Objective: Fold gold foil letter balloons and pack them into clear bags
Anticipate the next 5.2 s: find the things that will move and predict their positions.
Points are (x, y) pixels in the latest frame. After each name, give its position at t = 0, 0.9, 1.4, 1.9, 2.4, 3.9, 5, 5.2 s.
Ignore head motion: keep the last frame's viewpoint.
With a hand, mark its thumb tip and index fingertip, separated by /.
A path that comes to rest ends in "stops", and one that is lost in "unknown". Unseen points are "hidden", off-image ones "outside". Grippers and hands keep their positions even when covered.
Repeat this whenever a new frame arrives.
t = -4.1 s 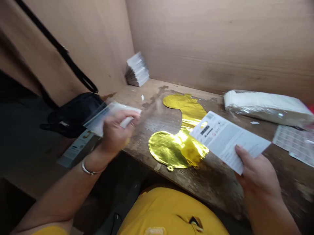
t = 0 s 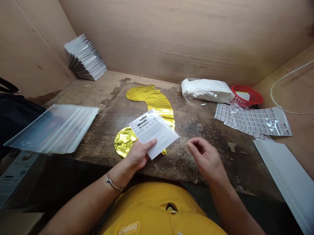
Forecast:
clear plastic bag: (154, 133) (159, 136) (155, 136) (154, 134) (154, 134) (154, 134) (157, 132) (157, 132)
left hand: (160, 141)/(158, 133) (162, 152)/(159, 137) (160, 150)/(156, 139) (158, 148)/(158, 133) (160, 149)/(158, 133) (160, 152)/(163, 129) (145, 153)/(150, 150) (145, 154)/(150, 150)

